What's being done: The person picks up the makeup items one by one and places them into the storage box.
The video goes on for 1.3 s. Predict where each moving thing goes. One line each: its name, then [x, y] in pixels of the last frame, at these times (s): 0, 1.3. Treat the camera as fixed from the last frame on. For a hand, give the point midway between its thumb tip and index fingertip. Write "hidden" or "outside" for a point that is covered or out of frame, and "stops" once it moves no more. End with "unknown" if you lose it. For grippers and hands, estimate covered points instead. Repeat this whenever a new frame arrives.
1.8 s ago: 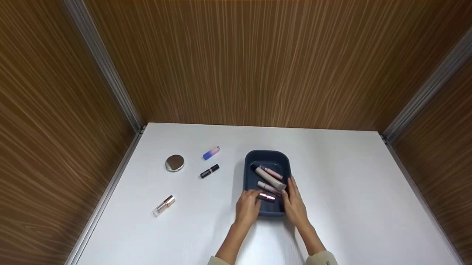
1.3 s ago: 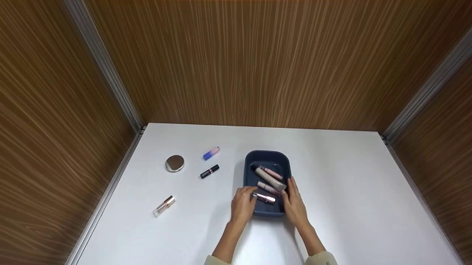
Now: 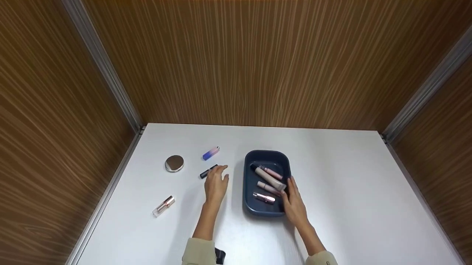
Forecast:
left hand: [232, 169] [214, 164]

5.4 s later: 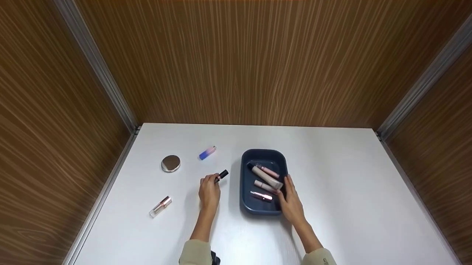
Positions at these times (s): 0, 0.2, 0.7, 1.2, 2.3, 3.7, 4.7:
black lipstick with copper band: [221, 177] [222, 176] [225, 176] [227, 175] [237, 182] [246, 185] [252, 187]
left hand: [223, 176] [225, 176] [227, 175] [229, 175] [239, 181] [248, 185] [253, 187]

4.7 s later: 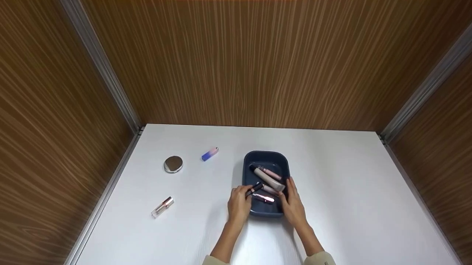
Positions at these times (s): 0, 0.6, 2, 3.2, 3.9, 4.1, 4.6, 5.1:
black lipstick with copper band: [254, 189] [257, 191] [265, 209] stops
left hand: [255, 189] [257, 190] [252, 188] [241, 186] [234, 186] [230, 187] [221, 188] [213, 189]

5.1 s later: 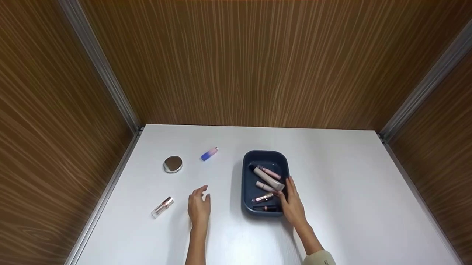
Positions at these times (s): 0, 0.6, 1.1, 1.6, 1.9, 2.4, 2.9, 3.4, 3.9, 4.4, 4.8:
left hand: [212, 188] [199, 192] [184, 196] [174, 202] [169, 206] [167, 208] [165, 204] [168, 204] [170, 204] stops

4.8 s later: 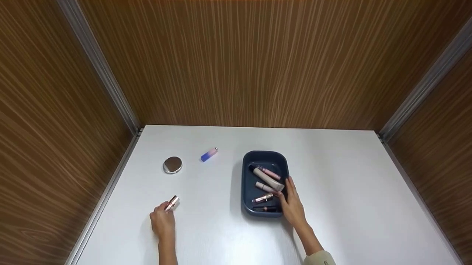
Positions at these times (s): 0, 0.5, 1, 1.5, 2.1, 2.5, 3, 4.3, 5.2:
rose-gold lipstick with clear cap: [170, 206] [173, 206] [175, 206] [177, 205] [180, 203] [185, 202] [188, 200] [201, 196] [211, 196]
left hand: [173, 205] [177, 204] [179, 204] [181, 204] [184, 202] [189, 200] [192, 199] [204, 195] [214, 195]

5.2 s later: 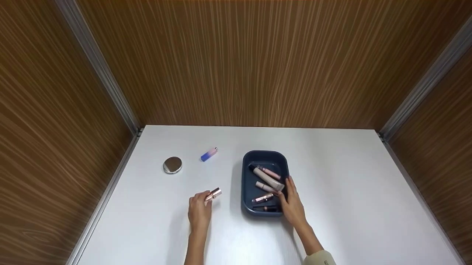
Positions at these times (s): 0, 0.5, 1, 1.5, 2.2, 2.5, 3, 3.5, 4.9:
rose-gold lipstick with clear cap: [211, 196] [219, 196] [225, 196] [229, 195] [233, 196] [236, 196] [240, 197] [244, 197] [256, 195]
left hand: [214, 195] [222, 195] [228, 194] [232, 195] [236, 195] [239, 195] [243, 195] [245, 195] [257, 193]

